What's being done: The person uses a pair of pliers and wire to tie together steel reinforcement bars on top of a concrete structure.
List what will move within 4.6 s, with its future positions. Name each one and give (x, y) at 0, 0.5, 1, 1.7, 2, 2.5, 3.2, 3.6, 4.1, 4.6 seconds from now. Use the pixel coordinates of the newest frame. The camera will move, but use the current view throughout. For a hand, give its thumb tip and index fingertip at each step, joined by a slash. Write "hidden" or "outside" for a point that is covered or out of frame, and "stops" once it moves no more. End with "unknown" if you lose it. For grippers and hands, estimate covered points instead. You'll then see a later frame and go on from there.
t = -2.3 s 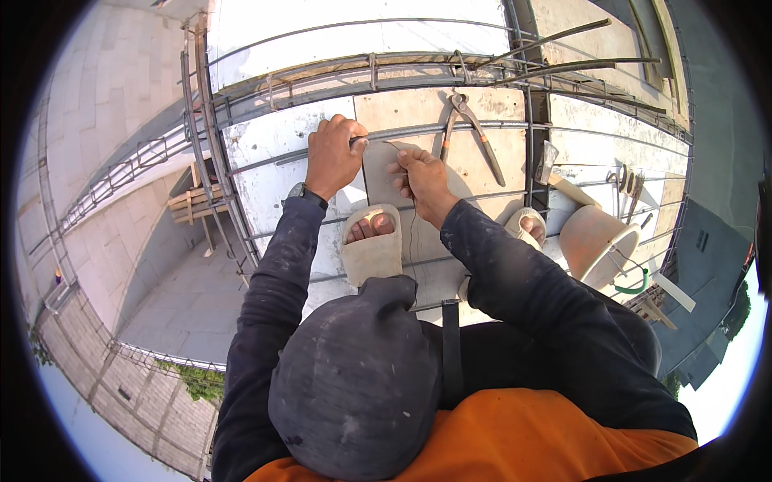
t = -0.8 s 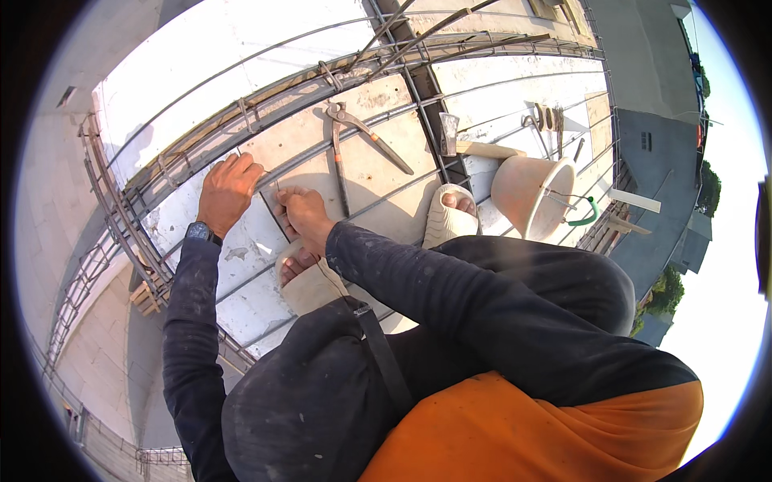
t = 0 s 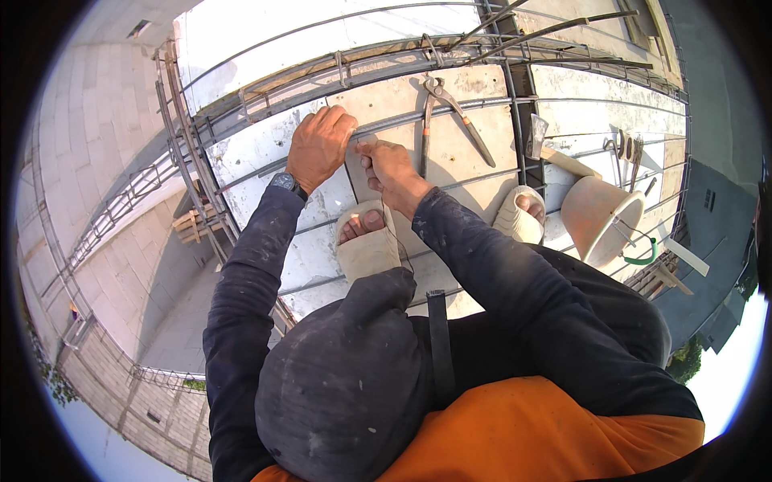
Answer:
steel pliers with orange bands: (442, 106) (442, 106) (442, 106) (442, 106) (446, 105) (448, 110) (405, 102) (392, 110) (387, 122) (418, 129)
thin tie wire: (378, 187) (378, 172) (323, 114) (367, 76) (397, 108) (394, 135) (424, 145) (419, 149) (413, 171) (407, 194)
left hand: (354, 127)/(352, 125) (358, 143)/(358, 130) (353, 135)/(352, 134) (361, 144)/(358, 130) (356, 136)/(359, 130) (352, 136)/(362, 127) (363, 137)/(358, 127) (360, 138)/(357, 128) (360, 136)/(361, 126) (402, 155)/(385, 95)
right hand: (364, 145)/(356, 153) (363, 137)/(375, 146) (360, 132)/(370, 146) (440, 128)/(466, 111) (432, 144)/(472, 123) (431, 135)/(439, 129) (411, 104)/(410, 93) (406, 113)/(412, 104) (414, 132)/(412, 122) (406, 139)/(433, 135)

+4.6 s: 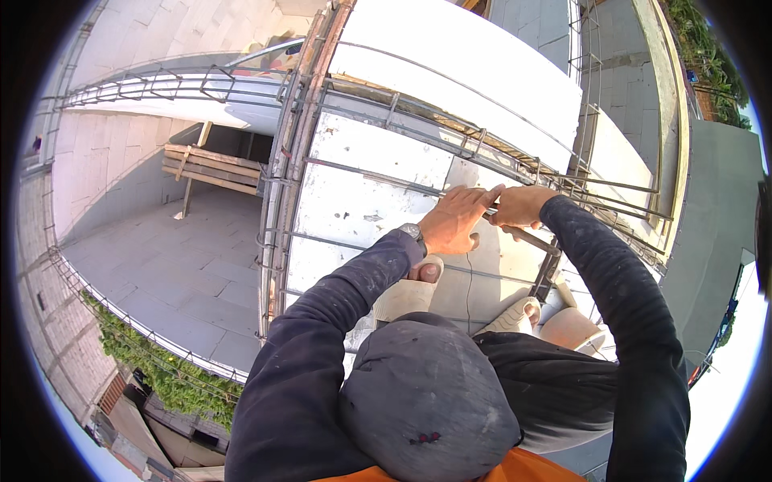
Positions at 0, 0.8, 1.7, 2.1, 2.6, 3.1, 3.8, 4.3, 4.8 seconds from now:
steel pliers with orange bands: (497, 221) hidden (495, 247) (493, 240) (490, 229) (487, 222) (481, 212) (504, 171) (306, 81)
thin tie wire: (469, 265) (398, 151) hidden hidden hidden hidden hidden hidden hidden
left hand: (475, 233)/(498, 184) (407, 195)/(409, 163) (488, 225)/(498, 182) (480, 207)/(499, 181) (471, 223)/(470, 201) (469, 234)/(476, 211) (501, 216)/(498, 200) (493, 181)/(491, 155) (281, 39)/(293, 49)
right hand: (494, 225)/(511, 232) (442, 229)/(440, 221) (462, 238)/(460, 229) (475, 204)/(470, 175) (468, 230)/(463, 225) (455, 238)/(463, 220) (518, 244)/(518, 229) (521, 193)/(528, 206) (322, 111)/(361, 131)

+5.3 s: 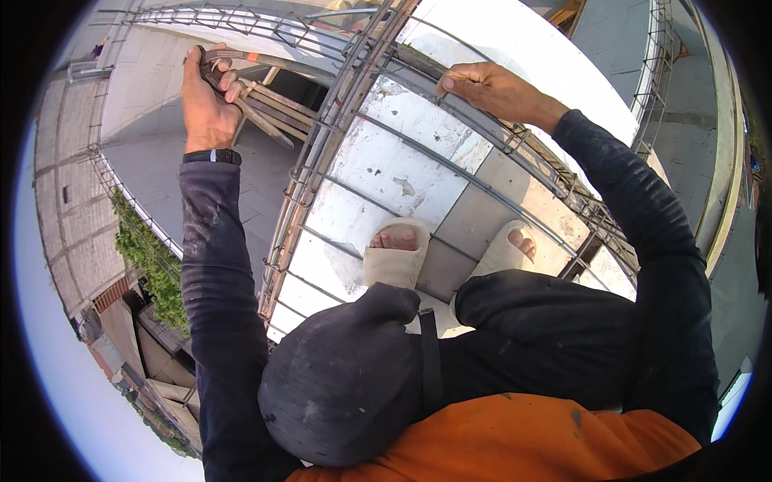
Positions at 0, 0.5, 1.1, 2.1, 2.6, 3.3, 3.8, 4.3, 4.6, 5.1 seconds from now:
steel pliers with orange bands: (236, 77) (417, 198) (423, 202) stops
thin tie wire: (439, 99) (434, 114) (431, 126) (457, 94) (439, 72) (433, 128) (399, 130) (395, 137) (389, 142) (418, 177)
left hand: (198, 53)/(226, 49) (405, 170)/(419, 183) (396, 158)/(391, 156) (402, 149)/(400, 136) (398, 144)/(403, 134) (399, 163)/(395, 147) (402, 154)/(400, 150) (399, 154)/(398, 150) (403, 147)/(401, 144) (412, 155)/(413, 149)
right hand: (441, 86)/(438, 88) (484, 119)/(478, 123) (475, 112)/(472, 112) (453, 113)/(453, 113) (428, 113)/(429, 112) (425, 139)/(428, 139) (423, 129)/(424, 128) (419, 134)/(422, 134) (418, 141)/(418, 139) (419, 148)/(417, 155)

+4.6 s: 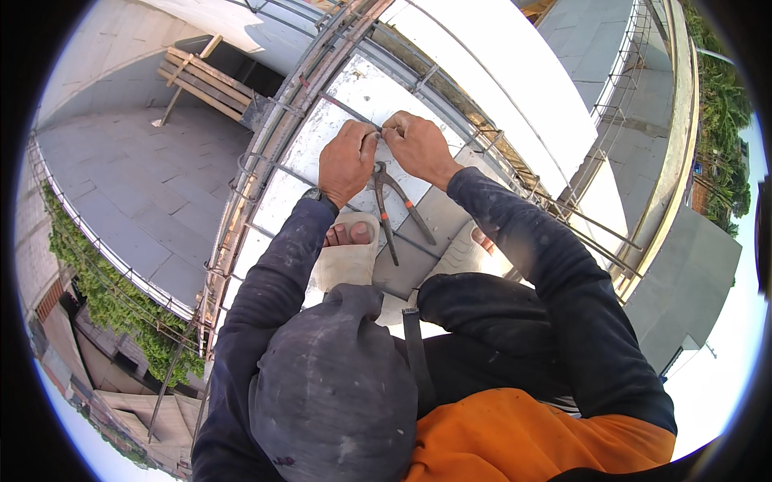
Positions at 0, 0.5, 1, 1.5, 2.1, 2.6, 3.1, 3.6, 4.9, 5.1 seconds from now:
steel pliers with orange bands: (390, 195) (390, 195) (390, 195) (390, 195) (386, 195) (391, 203) (393, 199) (421, 107) (437, 139) (432, 132)
thin tie wire: (380, 133) (408, 175) (385, 162) (352, 167) (427, 148) (419, 145) (419, 145) (419, 145) hidden hidden
left hand: (375, 136)/(372, 132) (384, 146)/(382, 138) (385, 152)/(382, 140) (373, 120)/(371, 116) (377, 143)/(382, 131) (377, 135)/(380, 128) (376, 128)/(381, 126) (378, 131)/(383, 124) (412, 164)/(427, 116) (437, 144)/(432, 117)
right hand: (392, 130)/(388, 127) (392, 139)/(386, 145) (374, 135)/(395, 133) (387, 140)/(398, 138) (385, 192)/(405, 182) (384, 219)/(398, 204) (427, 236)/(396, 196) (459, 116)/(414, 90) (446, 148)/(463, 150) (448, 147)/(452, 131)

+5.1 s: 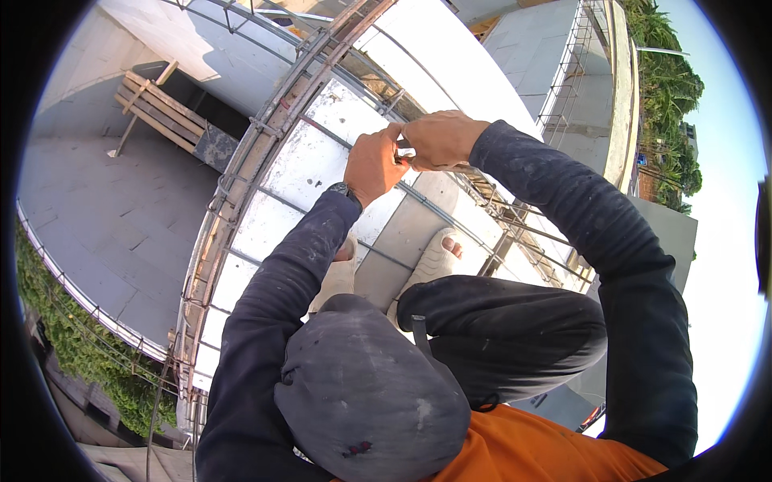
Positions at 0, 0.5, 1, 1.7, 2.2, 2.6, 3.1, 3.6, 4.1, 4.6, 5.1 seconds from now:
steel pliers with orange bands: (404, 149) (403, 149) (405, 144) (425, 135) (426, 136) (426, 159) (422, 136) (419, 134) (277, 82) (186, 149) (307, 111)
left hand: (406, 161)/(401, 137) (403, 153)/(392, 132) (405, 152)/(402, 128) (424, 157)/(422, 129) (415, 157)/(419, 125) (416, 161)/(414, 126) (422, 142)/(413, 119) (435, 148)/(422, 131) (261, 65)/(271, 61) (119, 101)/(122, 118) (169, 375)/(182, 377)
right hand: (419, 162)/(421, 148) (402, 161)/(432, 154) (431, 153)/(418, 118) (453, 142)/(423, 107) (424, 161)/(437, 125) (418, 145)/(446, 172) (445, 137)/(430, 108) (442, 142)/(449, 134) (286, 72)/(323, 100) (221, 150)/(220, 144) (388, 164)/(386, 145)

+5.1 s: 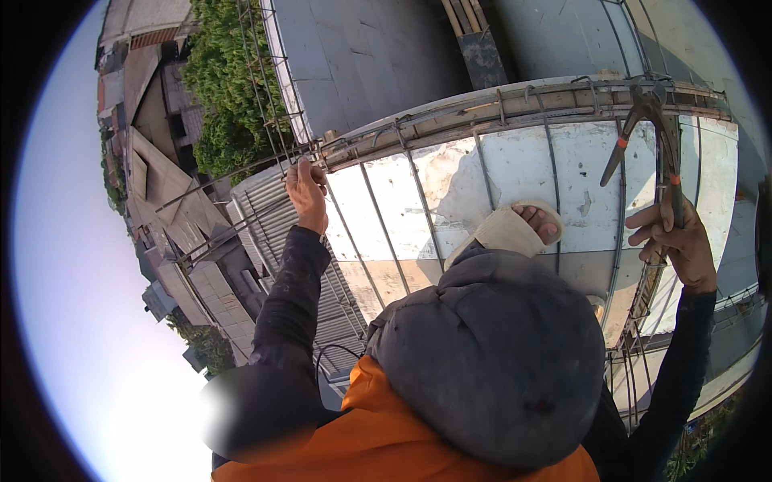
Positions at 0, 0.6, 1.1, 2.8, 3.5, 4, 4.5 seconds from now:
steel pliers with orange bands: (648, 133) (659, 214) (652, 258) (598, 240) stops
thin tie wire: hidden (372, 192) (467, 201) (644, 171) (638, 177) (640, 195) (615, 232)
left hand: (305, 156)/(313, 168) (372, 213)/(373, 207) (446, 214)/(445, 203) (627, 165)/(620, 168) (627, 171)/(619, 169) (629, 186)/(626, 180) (609, 215)/(600, 211)
right hand: (655, 229)/(663, 216) (651, 304)/(659, 295) (644, 335)/(649, 326) (632, 278)/(641, 268) (665, 263)/(676, 260) (698, 219)/(703, 211) (630, 254)/(619, 249)

